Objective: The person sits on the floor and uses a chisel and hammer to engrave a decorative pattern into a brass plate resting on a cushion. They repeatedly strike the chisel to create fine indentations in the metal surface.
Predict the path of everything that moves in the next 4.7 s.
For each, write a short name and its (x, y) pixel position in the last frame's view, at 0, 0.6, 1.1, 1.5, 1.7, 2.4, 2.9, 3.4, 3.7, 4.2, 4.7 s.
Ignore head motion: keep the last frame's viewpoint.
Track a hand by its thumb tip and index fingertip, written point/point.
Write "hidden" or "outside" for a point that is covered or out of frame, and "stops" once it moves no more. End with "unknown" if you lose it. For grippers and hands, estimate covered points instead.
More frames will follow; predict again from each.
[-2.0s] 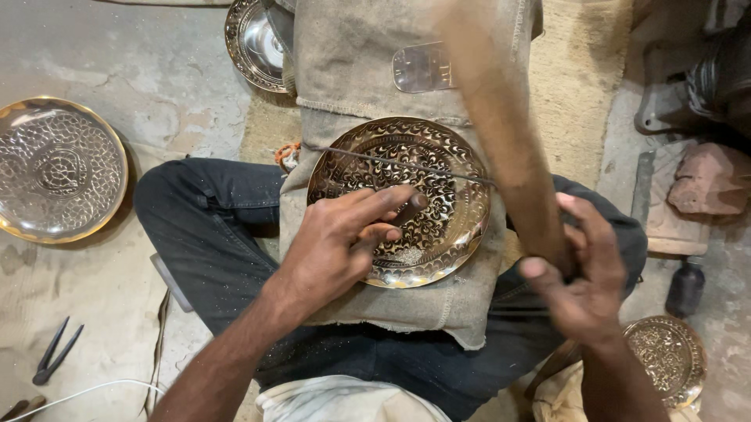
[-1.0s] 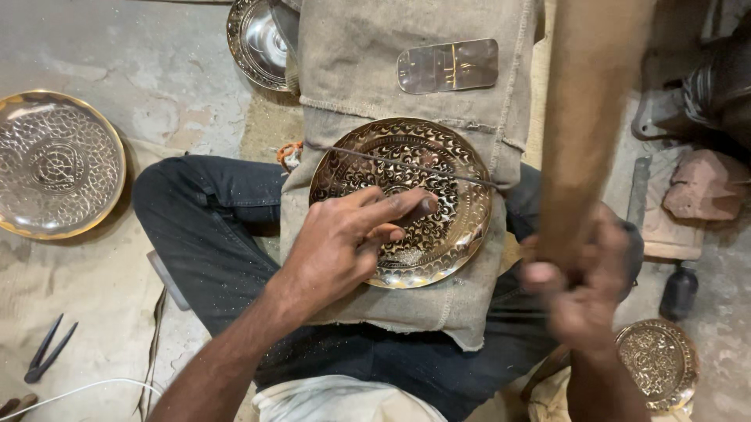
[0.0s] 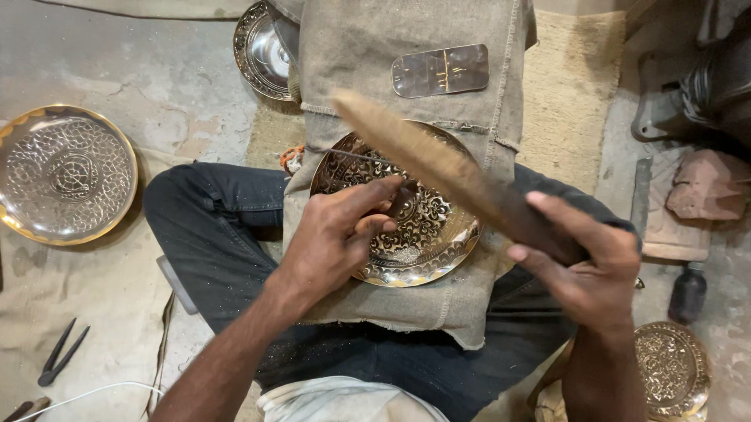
long wooden mallet stick: (460, 176) (502, 133) (475, 144) (442, 186) (445, 195) (450, 139) (426, 173) (422, 147) (422, 174) (426, 119) (504, 101)
left hand: (387, 217)/(406, 181) (383, 216)/(403, 179) (371, 214)/(402, 183) (368, 218)/(402, 182) (387, 221)/(401, 197) (388, 211)/(394, 176) (385, 206)/(392, 194) (381, 211)/(392, 180) (386, 208)/(393, 196) (380, 212)/(396, 177) (388, 210)/(402, 173)
right hand: (513, 248)/(537, 194) (529, 228)/(563, 168) (516, 237)/(544, 175) (502, 253)/(521, 193) (505, 265)/(525, 207) (517, 235)/(540, 166) (504, 225)/(490, 153) (507, 229)/(498, 155) (509, 230)/(496, 165) (509, 222)/(506, 148) (530, 208)/(540, 136)

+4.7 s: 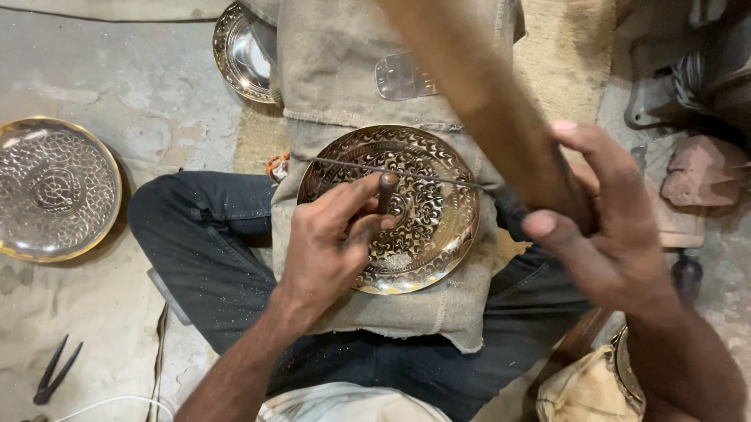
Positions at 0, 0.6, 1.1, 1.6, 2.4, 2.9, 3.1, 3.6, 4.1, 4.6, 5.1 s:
long wooden mallet stick: (493, 105) (498, 136) (523, 113) (472, 129) (494, 136) (472, 139) (437, 159) (565, 151) (451, 156) (453, 147) (434, 208)
small metal engraving chisel: (385, 195) (387, 197) (390, 200) (392, 202) (395, 206) (397, 209) (398, 211) (400, 210) (401, 209) (401, 211) (396, 222)
left hand: (379, 217)/(391, 179) (376, 218)/(390, 179) (377, 218)/(391, 179) (380, 222)/(392, 183) (381, 225)/(399, 188) (377, 228)/(397, 195) (376, 231)/(396, 199) (389, 229)/(404, 191) (385, 229)/(402, 192) (379, 224)/(403, 195) (373, 234)/(400, 217)
right hand: (523, 215)/(530, 140) (518, 229)/(513, 156) (518, 216)/(534, 133) (524, 231)/(542, 157) (520, 252)/(541, 182) (509, 263)/(523, 197) (497, 272)/(494, 219) (570, 251)/(617, 177) (518, 256)/(533, 188) (517, 275)/(520, 205) (521, 298)/(520, 231)

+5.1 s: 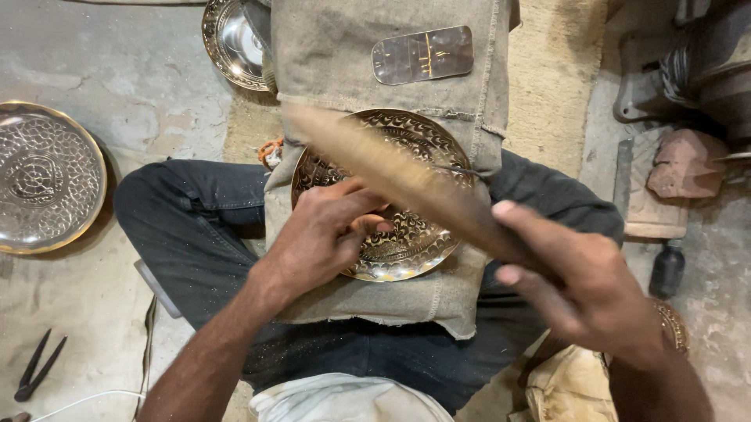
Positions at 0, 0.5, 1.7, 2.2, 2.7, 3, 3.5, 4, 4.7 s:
long wooden mallet stick: (428, 193) (560, 127) (445, 179) (464, 179) (469, 133) (472, 120) (439, 154) (444, 165) (479, 145)
small metal engraving chisel: (390, 209) (409, 200) (409, 203) (412, 199) (402, 193) stops
left hand: (367, 220)/(394, 204) (401, 217)/(418, 182) (407, 220)/(413, 194) (400, 218)/(416, 176) (394, 214)/(404, 171) (390, 213)/(404, 175) (396, 211)/(410, 176) (393, 206)/(406, 182) (384, 215)/(408, 179)
right hand: (513, 280)/(513, 214) (578, 245)/(620, 186) (517, 251)/(537, 182) (535, 253)/(546, 190) (536, 218)/(562, 154) (541, 207)/(558, 148) (528, 225)/(545, 155) (528, 241)/(543, 184) (546, 241)/(579, 176)

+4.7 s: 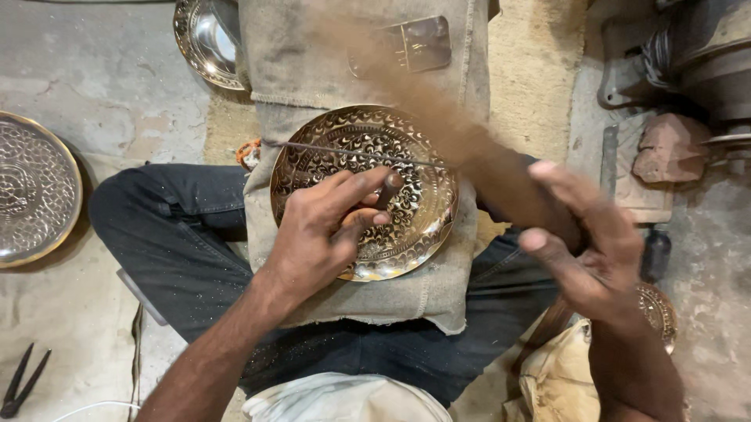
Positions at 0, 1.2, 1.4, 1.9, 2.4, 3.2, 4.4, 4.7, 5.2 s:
long wooden mallet stick: (458, 138) (440, 185) (441, 186) (447, 169) (433, 176) (462, 109) (422, 154) (479, 97) (460, 103)
small metal engraving chisel: (387, 192) (388, 202) (389, 202) (383, 196) (383, 200) (240, 154) (367, 200) stops
left hand: (366, 213)/(388, 176) (358, 217)/(394, 189) (366, 217)/(398, 191) (365, 211)/(388, 171) (376, 208)/(390, 185) (257, 178)/(243, 128) (363, 221)/(373, 178) (355, 221)/(376, 177) (363, 224)/(374, 177)
right hand: (529, 234)/(559, 168) (521, 251)/(527, 197) (519, 250)/(521, 195) (524, 248)/(526, 198) (510, 248)/(512, 192) (443, 228)/(472, 199) (489, 236)/(509, 178) (493, 213)/(512, 125) (491, 202)/(501, 129)

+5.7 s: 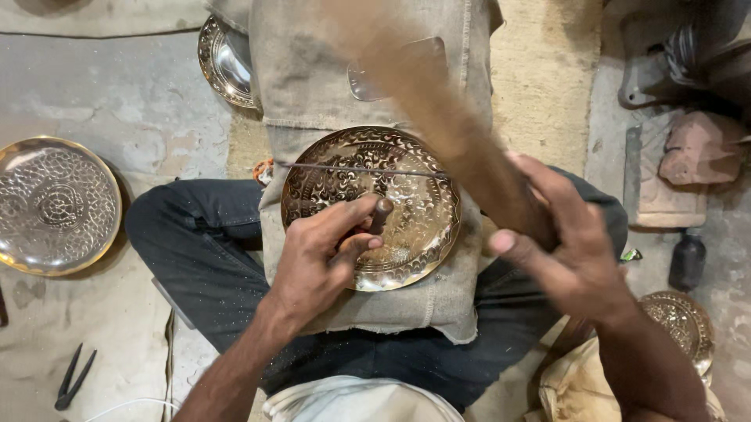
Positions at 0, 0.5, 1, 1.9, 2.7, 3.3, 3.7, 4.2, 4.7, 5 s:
long wooden mallet stick: (452, 127) (475, 115) (467, 124) (410, 193) (404, 126) (395, 129) (415, 165) (415, 160) (472, 132) (582, 116)
small metal engraving chisel: (379, 217) (381, 217) (383, 216) (378, 222) (360, 212) (363, 209) (367, 208) (369, 208) (370, 214) (371, 216)
left hand: (370, 236)/(378, 199) (360, 236)/(387, 194) (357, 235)/(386, 195) (367, 230)/(382, 211) (354, 226)/(358, 186) (355, 227)/(356, 186) (357, 227)/(363, 188) (357, 230)/(364, 194) (354, 233)/(375, 193) (358, 238)/(373, 198)
right hand: (490, 249)/(477, 186) (493, 249)/(485, 188) (490, 253)/(486, 186) (483, 252)/(481, 191) (498, 222)/(516, 155) (482, 232)/(466, 173) (479, 224)/(480, 156) (475, 236)/(477, 158) (493, 235)/(510, 175) (484, 234)/(515, 194)

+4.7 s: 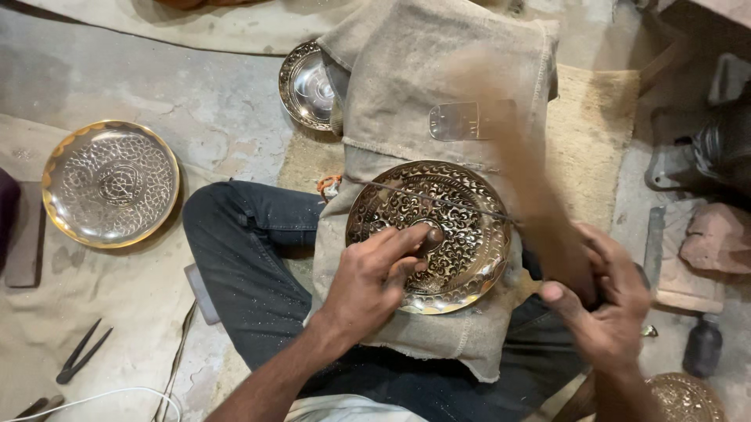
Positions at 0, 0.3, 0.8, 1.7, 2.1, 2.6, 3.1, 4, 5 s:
long wooden mallet stick: (534, 188) (636, 190) (573, 194) (589, 193) (601, 195) (590, 198) (618, 222) (586, 210) (583, 215)
left hand: (407, 259)/(436, 226) (410, 264)/(434, 230) (413, 268)/(432, 231) (418, 264)/(432, 229) (418, 262)/(433, 231) (427, 271)/(433, 231) (428, 268)/(435, 229) (430, 271)/(437, 234) (418, 265)/(427, 232)
right hand: (542, 282)/(564, 231) (528, 281)/(561, 250) (487, 276)/(525, 242) (495, 272)/(527, 241) (500, 270)/(531, 238) (509, 277)/(531, 240) (526, 283)/(540, 252) (509, 274)/(525, 246) (508, 271)/(526, 248)

